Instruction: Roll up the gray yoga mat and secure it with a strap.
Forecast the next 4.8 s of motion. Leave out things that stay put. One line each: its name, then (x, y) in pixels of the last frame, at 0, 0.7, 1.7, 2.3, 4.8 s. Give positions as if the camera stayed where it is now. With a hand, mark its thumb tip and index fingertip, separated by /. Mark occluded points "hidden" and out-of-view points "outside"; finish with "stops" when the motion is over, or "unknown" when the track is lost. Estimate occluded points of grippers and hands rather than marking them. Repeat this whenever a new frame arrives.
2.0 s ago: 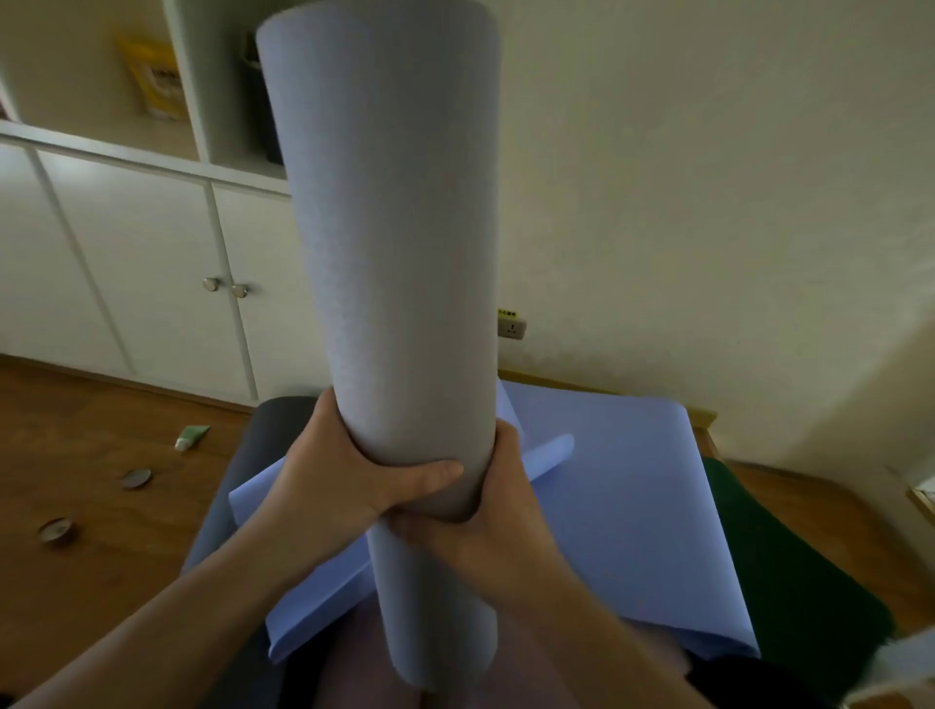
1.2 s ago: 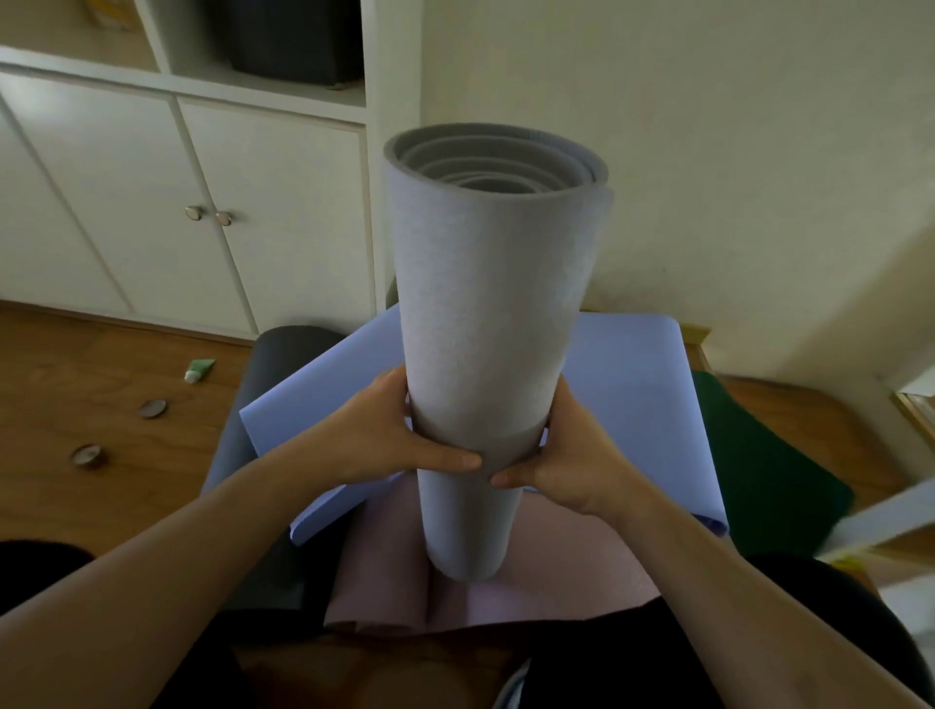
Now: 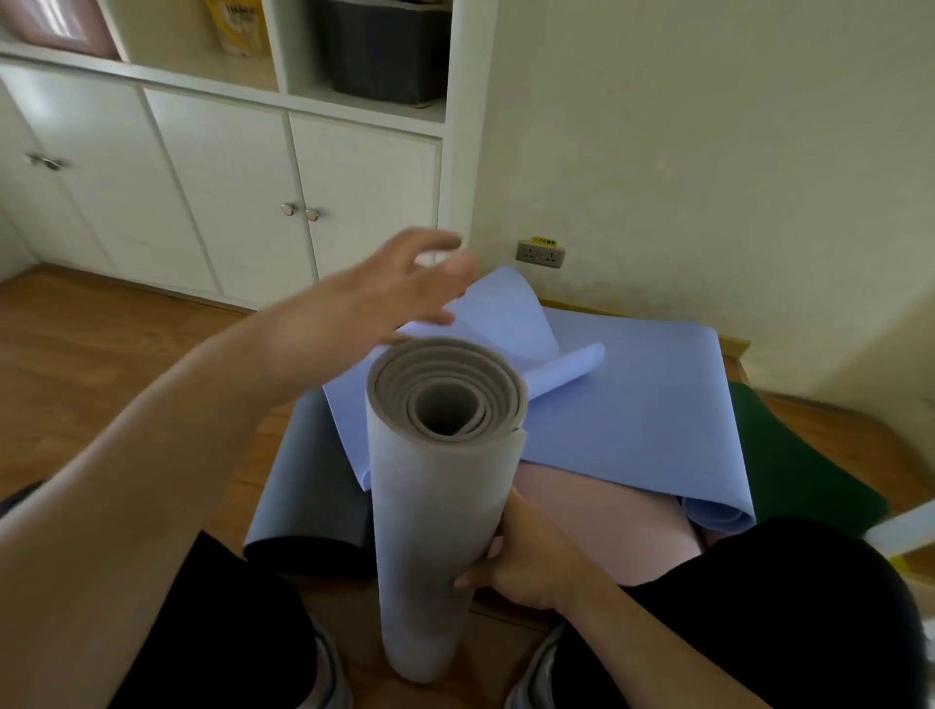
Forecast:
light gray yoga mat: (435, 519) (433, 538) (440, 551) (446, 557) (437, 607)
left hand: (486, 259)/(474, 240) (517, 402)/(496, 393) (524, 425)/(512, 372) (539, 471)/(504, 362) (547, 510)/(504, 403)
right hand: (454, 585)/(463, 459) (446, 579)/(456, 459) (474, 522)/(513, 441) (490, 523)/(513, 405) (484, 349)/(473, 382)

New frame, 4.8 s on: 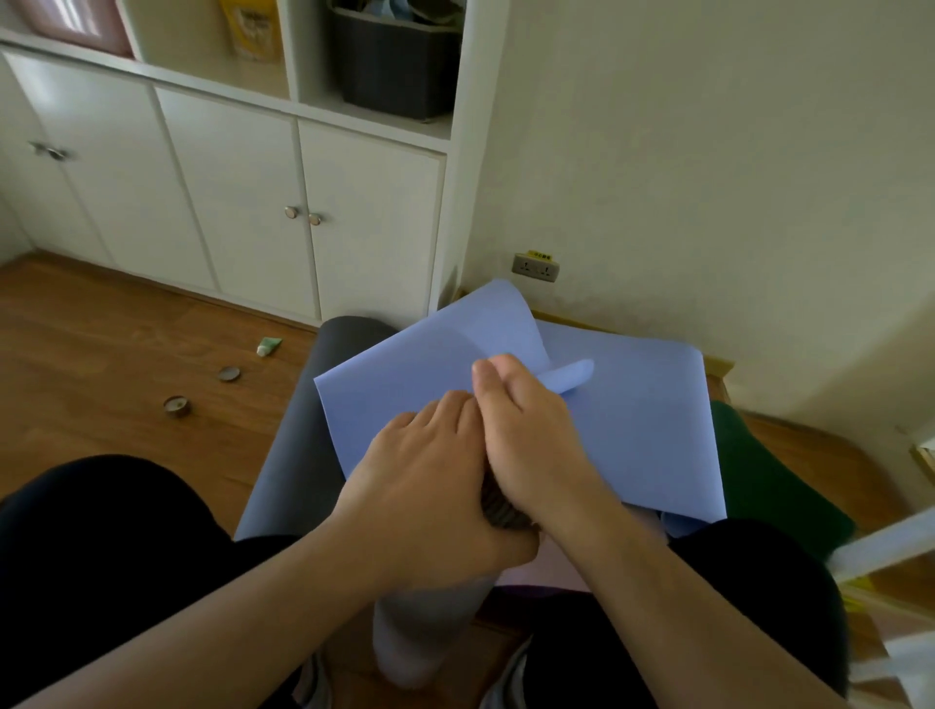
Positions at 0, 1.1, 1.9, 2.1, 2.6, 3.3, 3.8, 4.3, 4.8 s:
light gray yoga mat: (427, 607) (441, 581) (714, 434) (747, 472) (737, 556) (748, 541) (694, 395) (495, 465) (467, 559)
black elastic loop strap: hidden hidden hidden hidden outside outside (928, 480) (674, 317) (531, 456)
left hand: (532, 520)/(496, 419) (544, 484)/(487, 413) (876, 454)/(883, 311) (872, 509)/(875, 422) (775, 586)/(789, 535) (777, 564)/(798, 514) (821, 384)/(817, 281) (577, 392)/(527, 252) (524, 524)/(483, 404)
right hand: (480, 367)/(469, 397) (483, 569)/(481, 400) (878, 422)/(877, 334) (802, 495)/(854, 426) outside outside (901, 483)/(873, 428) (598, 387)/(590, 269) (504, 554)/(492, 365)

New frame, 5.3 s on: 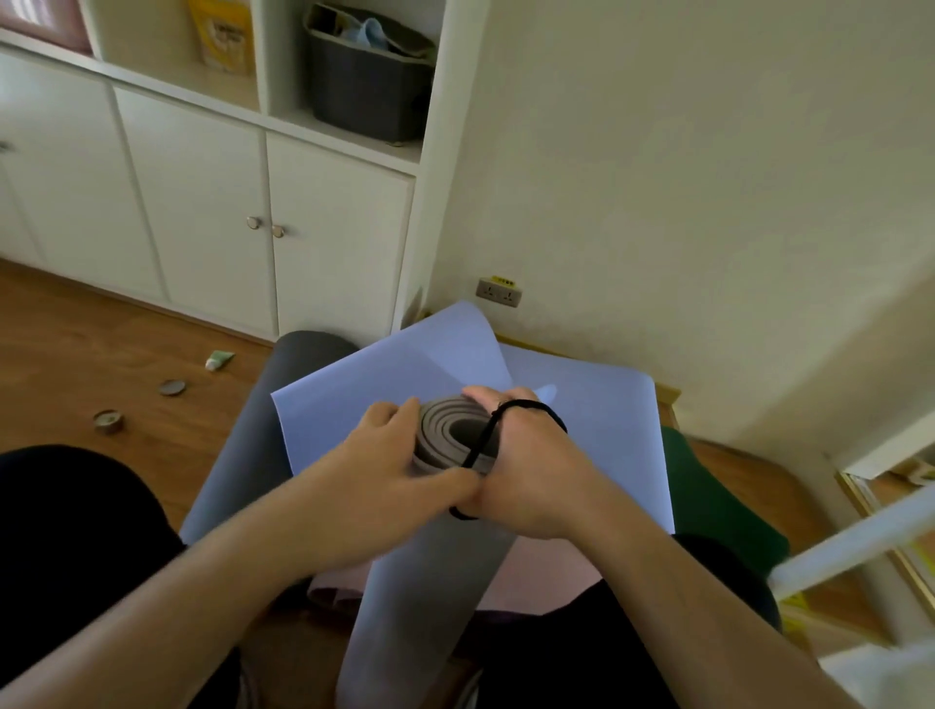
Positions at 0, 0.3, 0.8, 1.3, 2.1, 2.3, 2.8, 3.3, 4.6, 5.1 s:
light gray yoga mat: (428, 563) (425, 569) (419, 569) (422, 574) (412, 556) (427, 552) (426, 546) (424, 539) (439, 520) (443, 526)
black elastic loop strap: (494, 431) (480, 424) (458, 419) (449, 550) (423, 519) (439, 517) (432, 533) (418, 574) (441, 544) (443, 552)
left hand: (478, 469)/(456, 441) (432, 429)/(436, 439) (379, 409)/(402, 404) (394, 434)/(407, 455) (346, 482)/(364, 497) (378, 476)/(384, 488) (377, 491)/(381, 510) (356, 553)/(362, 568) (394, 538)/(405, 542) (407, 538)/(403, 550)
right hand: (442, 503)/(460, 387) (432, 491)/(486, 378) (398, 505)/(498, 380) (514, 422)/(481, 450) (495, 499)/(483, 511) (508, 476)/(495, 489) (483, 524)/(483, 539) (480, 566)/(469, 563) (484, 557)/(473, 555) (478, 556)/(467, 556)

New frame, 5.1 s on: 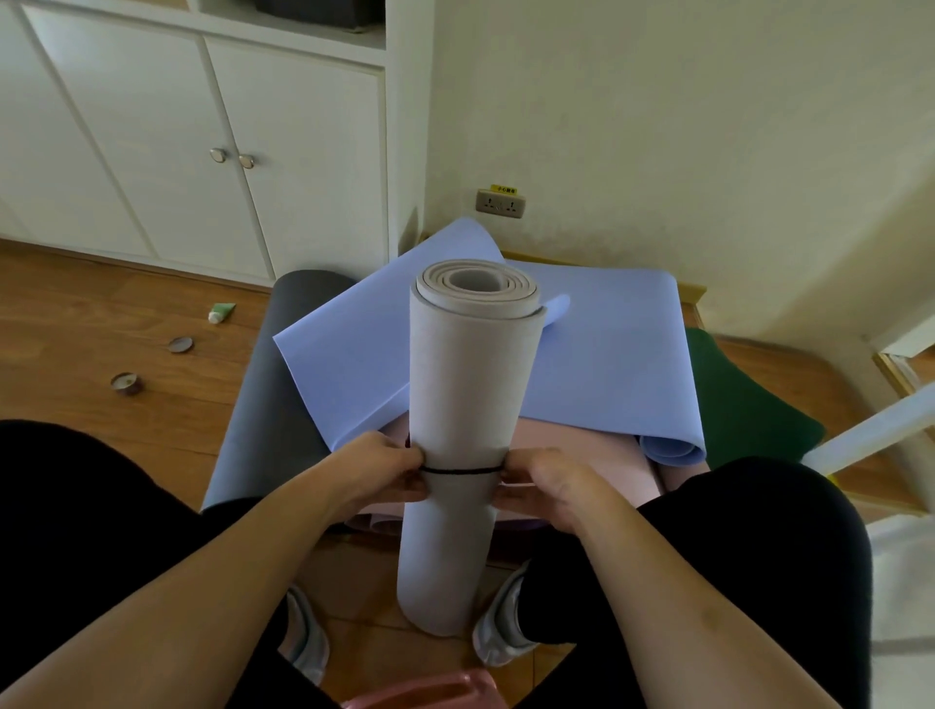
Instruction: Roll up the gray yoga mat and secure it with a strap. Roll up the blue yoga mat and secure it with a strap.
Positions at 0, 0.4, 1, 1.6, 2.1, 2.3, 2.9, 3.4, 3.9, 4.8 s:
light gray yoga mat: (460, 446) (467, 454) (422, 377) outside (477, 36) (473, 97) (462, 157) (449, 150) (453, 162) (453, 162)
black elastic loop strap: (460, 471) (460, 487) (437, 426) (408, 120) (475, 116) (469, 160) (458, 205) (457, 175) (449, 167) (449, 167)
blue yoga mat: (555, 358) (555, 358) (555, 358) (555, 358) (555, 358) (555, 358) (555, 358) (555, 358) (555, 358) (483, 247)
left hand: (423, 460)/(421, 473) (421, 519)/(405, 459) (434, 383)/(391, 317) (389, 0)/outside (479, 49)/outside (472, 113)/(440, 65) (466, 152)/(442, 131) (451, 154)/(438, 128) (442, 180)/(440, 157) (380, 299)/(365, 301)
right hand: (498, 471)/(487, 472) (500, 509)/(516, 469) (444, 380)/(458, 335) outside (474, 59)/outside (471, 117)/(495, 62) (462, 158)/(482, 130) (463, 156)/(473, 125) (454, 161)/(457, 133) (482, 336)/(505, 372)

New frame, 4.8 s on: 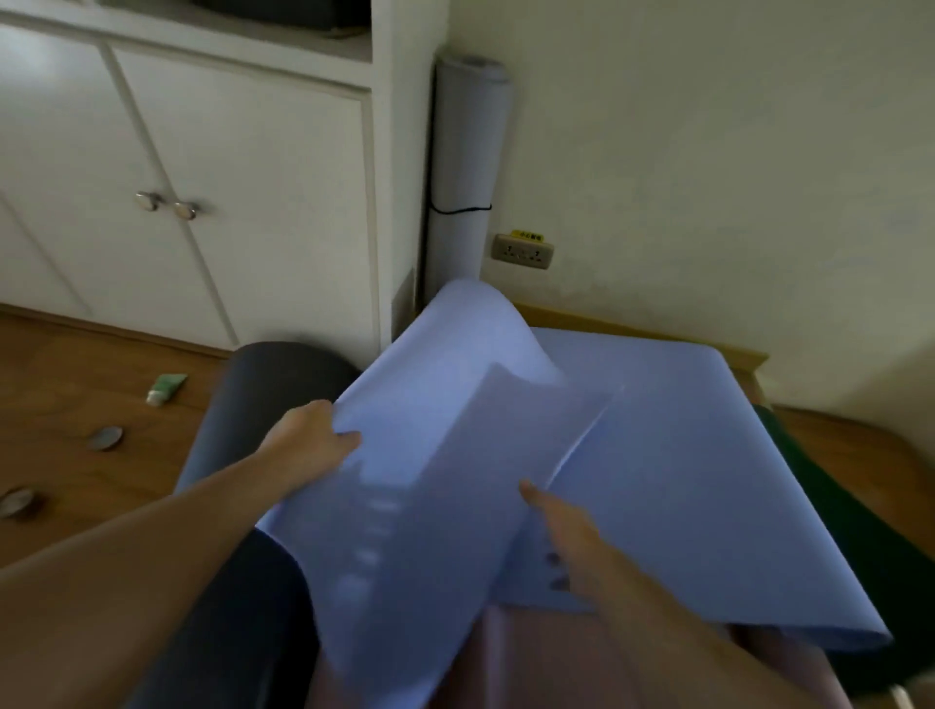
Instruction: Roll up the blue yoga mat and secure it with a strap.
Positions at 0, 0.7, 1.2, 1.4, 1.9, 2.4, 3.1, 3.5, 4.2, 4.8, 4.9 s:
blue yoga mat: (533, 475) (566, 457) (504, 514) (498, 534) (527, 514) (518, 497) (429, 276) (433, 543) (413, 548) stops
left hand: (356, 431)/(334, 432) (472, 642)/(425, 593) (493, 620)/(547, 446) (514, 518)/(537, 510) (665, 483)/(675, 481) (575, 468)/(608, 460) (467, 450)/(589, 393) (467, 668)/(503, 583) (334, 509)/(304, 517) (301, 531)/(321, 532) (325, 538)/(315, 558)
right hand: (506, 487)/(537, 528) (819, 364)/(702, 245) (690, 628)/(588, 545) (667, 613)/(609, 518) (827, 589)/(867, 569) (855, 541)/(859, 535) (920, 235)/outside outside/(521, 617) (525, 533)/(528, 558) (534, 577)/(504, 542) (528, 572)/(507, 568)

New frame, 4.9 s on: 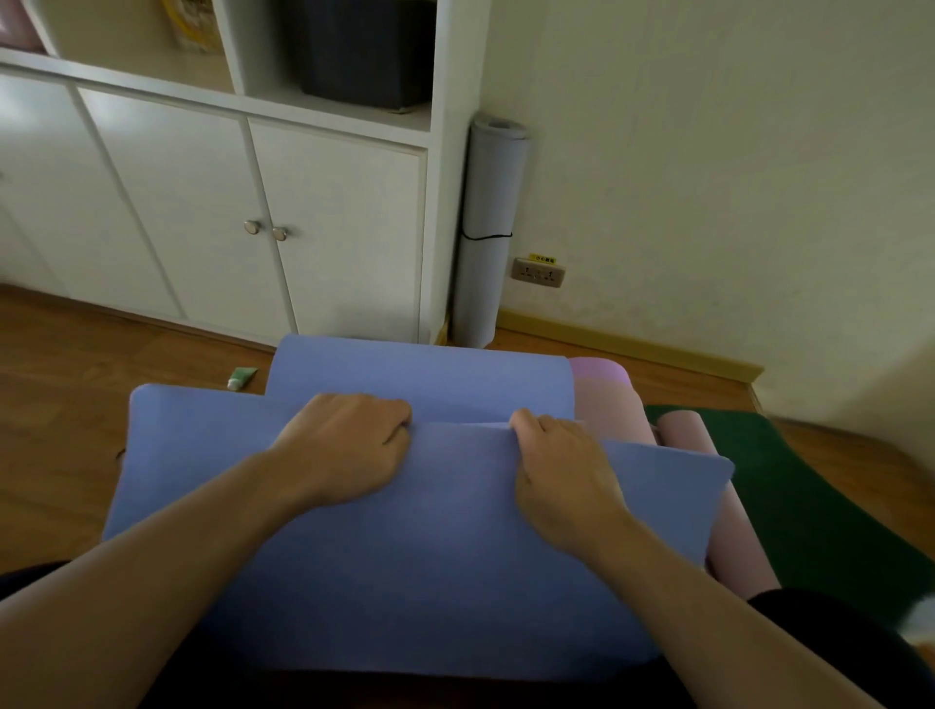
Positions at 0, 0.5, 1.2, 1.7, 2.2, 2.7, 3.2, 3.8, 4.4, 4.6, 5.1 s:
blue yoga mat: (438, 512) (422, 524) (435, 521) (429, 513) (427, 521) (430, 520) (426, 520) (427, 522) (431, 526) (433, 523) (426, 526)
left hand: (410, 412)/(399, 433) (420, 525)/(384, 498) (421, 464)/(413, 448) (410, 441)/(402, 450) (436, 526)/(389, 486) (424, 522)/(377, 502) (426, 534)/(377, 494) (416, 537)/(381, 522) (409, 512)/(388, 516) (410, 519)/(381, 512) (410, 542)/(389, 537)
right hand: (533, 454)/(519, 449) (458, 537)/(489, 524) (481, 492)/(503, 462) (482, 455)/(500, 471) (464, 546)/(505, 495) (504, 502)/(524, 509) (473, 532)/(512, 501) (475, 535)/(509, 517) (482, 505)/(505, 519) (485, 506)/(505, 511) (477, 534)/(506, 523)

